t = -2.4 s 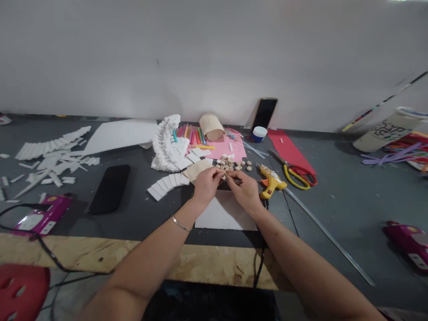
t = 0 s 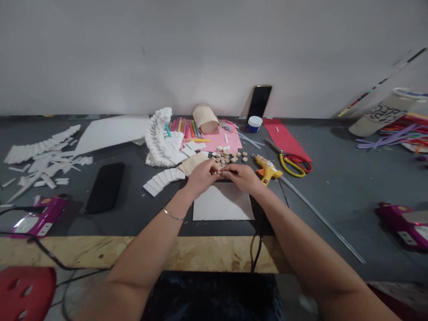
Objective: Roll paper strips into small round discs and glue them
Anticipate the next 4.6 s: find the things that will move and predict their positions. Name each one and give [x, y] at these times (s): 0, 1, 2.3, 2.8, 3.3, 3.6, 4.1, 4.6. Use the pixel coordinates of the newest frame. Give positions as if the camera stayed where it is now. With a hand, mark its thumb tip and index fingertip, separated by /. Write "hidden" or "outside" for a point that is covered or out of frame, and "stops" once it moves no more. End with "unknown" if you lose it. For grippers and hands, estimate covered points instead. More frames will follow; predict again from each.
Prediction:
left hand: [224, 175]/[216, 174] [224, 170]/[225, 167] [225, 177]/[221, 178] [226, 171]/[227, 171] [219, 174]/[220, 176] [224, 172]/[226, 170] stops
right hand: [222, 174]/[219, 176] [225, 169]/[226, 172] [223, 175]/[226, 181] [226, 170]/[227, 174] stops

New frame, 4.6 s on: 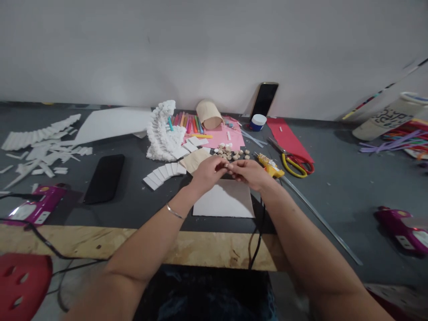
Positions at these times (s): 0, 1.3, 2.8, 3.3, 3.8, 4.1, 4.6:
small rolled paper disc: [227, 166] [228, 167] [226, 169] [228, 166] [221, 161] [224, 164] [220, 182]
left hand: [227, 168]/[229, 168] [227, 169]/[228, 170] [221, 171]/[224, 173] [226, 168]/[228, 168] [221, 164]/[223, 164] [222, 166]/[225, 165] [219, 182]/[221, 183]
right hand: [226, 166]/[229, 172] [228, 168]/[230, 173] [222, 171]/[226, 175] [227, 167]/[231, 171] [236, 155]/[237, 161] [261, 171]/[271, 180] [270, 174]/[270, 180]

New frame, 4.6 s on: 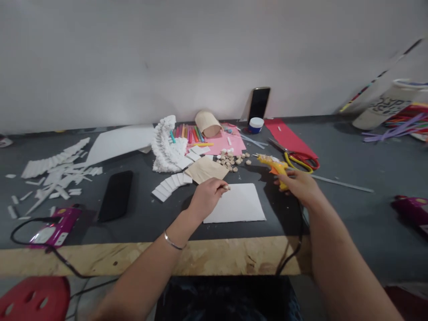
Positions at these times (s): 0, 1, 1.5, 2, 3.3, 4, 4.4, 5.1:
yellow hot glue gun: [278, 168] [265, 174] [253, 190] [251, 192] [252, 192] [264, 179] [275, 166] [268, 167]
small rolled paper disc: [226, 187] [219, 185] [216, 182] [217, 183] [218, 183] [213, 180] [215, 180] [216, 181]
left hand: [225, 188]/[228, 188] [215, 187]/[220, 185] [215, 185]/[217, 183] [216, 185]/[219, 184] [217, 185]/[219, 183] [214, 181]/[214, 179] [218, 181]/[217, 180] [220, 181]/[218, 180]
right hand: [275, 174]/[276, 180] [255, 189]/[252, 189] [242, 200]/[247, 200] [241, 205]/[250, 204] [240, 203]/[244, 203] [250, 183]/[250, 189] [275, 160]/[272, 161] [277, 174]/[270, 176]

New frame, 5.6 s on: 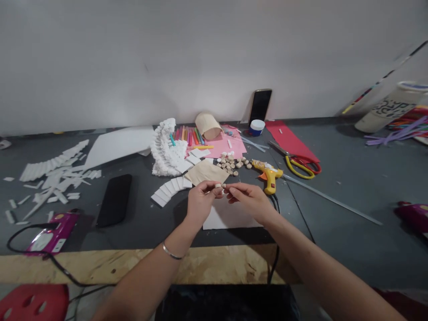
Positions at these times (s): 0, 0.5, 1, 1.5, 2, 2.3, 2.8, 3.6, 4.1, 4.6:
small rolled paper disc: [220, 186] [223, 187] [223, 186] [222, 187] [222, 187] [222, 187] [223, 185] [188, 214] stops
left hand: [223, 187]/[221, 185] [226, 188]/[224, 186] [227, 188]/[224, 186] [224, 188]/[225, 188] [224, 190]/[225, 189] [224, 189]/[225, 188] [223, 188]/[225, 183] [187, 213]/[188, 214] [187, 213]/[187, 219] [187, 213]/[187, 213]
right hand: [229, 189]/[223, 188] [232, 191]/[224, 190] [232, 193]/[222, 188] [231, 193]/[221, 188] [231, 194]/[221, 189] [232, 194]/[221, 189] [233, 193]/[222, 185] [233, 196]/[225, 191] stops

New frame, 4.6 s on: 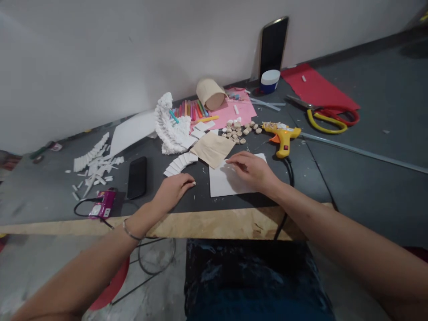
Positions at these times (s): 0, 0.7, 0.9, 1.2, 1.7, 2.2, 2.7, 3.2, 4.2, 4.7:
small rolled paper disc: [194, 183] hidden hidden hidden hidden hidden [215, 160] [236, 116] hidden hidden
beige paper napkin: [213, 149] [213, 149] [213, 149] [213, 149] [213, 149] [213, 149] [213, 149] [213, 149] [251, 158] [250, 171]
left hand: [194, 184]/[194, 184] [194, 185]/[198, 187] [194, 185]/[198, 187] [193, 185]/[197, 188] [193, 189]/[194, 193] [174, 179]/[178, 182] [216, 161]/[215, 158] [239, 117]/[239, 121] [243, 178]/[249, 177] [227, 169]/[225, 162]
right hand: [236, 165]/[227, 164] [237, 165]/[227, 164] [237, 165]/[228, 164] [237, 165]/[228, 164] [238, 165]/[228, 164] [237, 165]/[228, 165] [236, 161]/[227, 160] [233, 165]/[223, 164] [259, 125]/[243, 141] [257, 155]/[257, 156]

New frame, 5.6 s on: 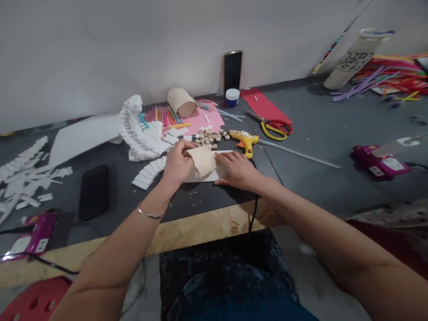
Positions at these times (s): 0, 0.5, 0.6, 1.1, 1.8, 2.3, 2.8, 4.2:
beige paper napkin: [202, 160] [205, 139] [208, 134] [207, 173] [208, 172] [207, 172] [206, 172] [211, 160]
left hand: [196, 156]/[195, 151] [198, 132]/[199, 133] [195, 135]/[196, 135] [196, 184]/[199, 185] [195, 174]/[192, 171] [193, 178]/[194, 167] [193, 177]/[193, 172] [206, 159]/[204, 162]
right hand: [216, 184]/[214, 156] [209, 147]/[209, 123] [224, 138]/[217, 134] [231, 177]/[225, 178] [225, 171]/[230, 177] [224, 170]/[230, 177] [217, 170]/[218, 160] [212, 157]/[214, 160]

